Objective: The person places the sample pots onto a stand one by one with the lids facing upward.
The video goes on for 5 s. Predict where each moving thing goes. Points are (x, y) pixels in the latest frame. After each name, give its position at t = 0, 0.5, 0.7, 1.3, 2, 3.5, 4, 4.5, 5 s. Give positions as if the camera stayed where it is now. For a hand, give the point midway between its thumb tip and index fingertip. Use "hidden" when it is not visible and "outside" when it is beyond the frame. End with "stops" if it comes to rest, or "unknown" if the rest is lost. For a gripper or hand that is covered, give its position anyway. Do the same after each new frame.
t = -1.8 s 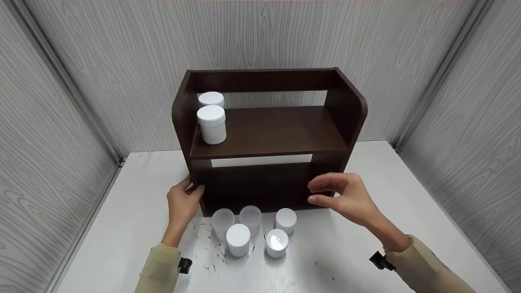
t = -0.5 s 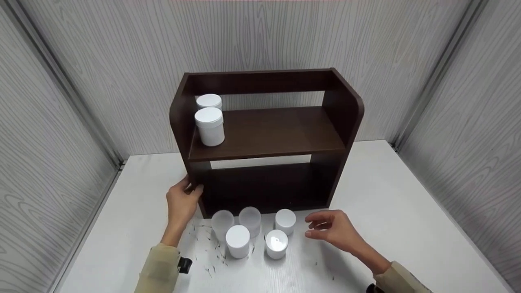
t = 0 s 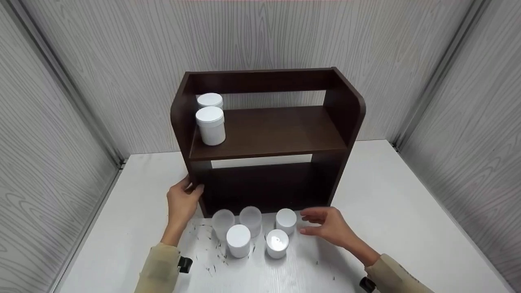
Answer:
small white lidded pot: (286, 221) (286, 221) (286, 221) (286, 220) (291, 223) (296, 224) (298, 224) (302, 221) (303, 218)
right hand: (296, 217) (288, 213) (286, 213) (284, 214) (289, 216) (294, 217) (295, 218) (300, 215) (301, 211)

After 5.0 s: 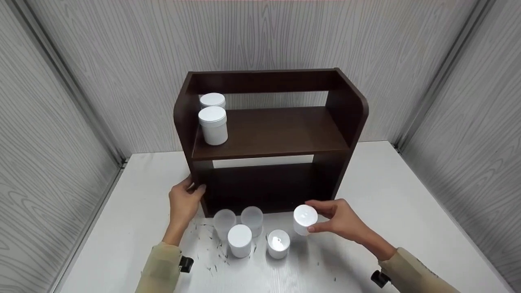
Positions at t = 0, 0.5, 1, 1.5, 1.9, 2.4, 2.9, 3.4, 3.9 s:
small white lidded pot: (304, 219) (302, 215) (300, 207) (296, 197) (291, 182) (282, 155) (272, 133) (259, 121) (251, 114)
right hand: (303, 212) (301, 208) (298, 200) (295, 189) (289, 174) (280, 146) (271, 123) (258, 110) (248, 102)

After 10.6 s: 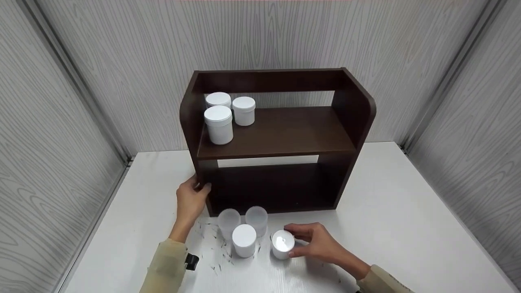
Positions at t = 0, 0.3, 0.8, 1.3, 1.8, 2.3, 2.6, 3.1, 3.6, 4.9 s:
small white lidded pot: (282, 244) (282, 244) (283, 244) (284, 244) (284, 244) (284, 244) (284, 245) (284, 243) (285, 235) (288, 204)
right hand: (283, 235) (282, 235) (281, 236) (282, 236) (283, 236) (282, 236) (281, 237) (281, 236) (283, 228) (285, 197)

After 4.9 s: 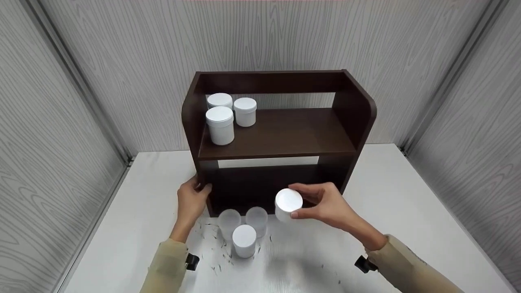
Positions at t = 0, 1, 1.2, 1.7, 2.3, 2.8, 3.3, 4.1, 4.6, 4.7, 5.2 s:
small white lidded pot: (288, 204) (275, 149) (271, 139) (259, 128) (249, 125) stops
right hand: (286, 197) (273, 140) (269, 129) (256, 117) (246, 114) (244, 114) (244, 114) (247, 114) (260, 118) (263, 122) (281, 154)

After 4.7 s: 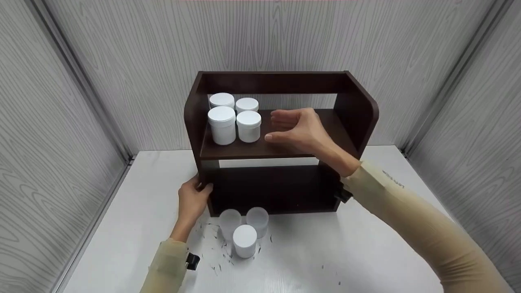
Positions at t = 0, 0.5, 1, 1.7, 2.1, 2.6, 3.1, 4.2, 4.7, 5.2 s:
right hand: (265, 122) (283, 154) (299, 193) (311, 223) (309, 232) (298, 233) (284, 226) (259, 212) stops

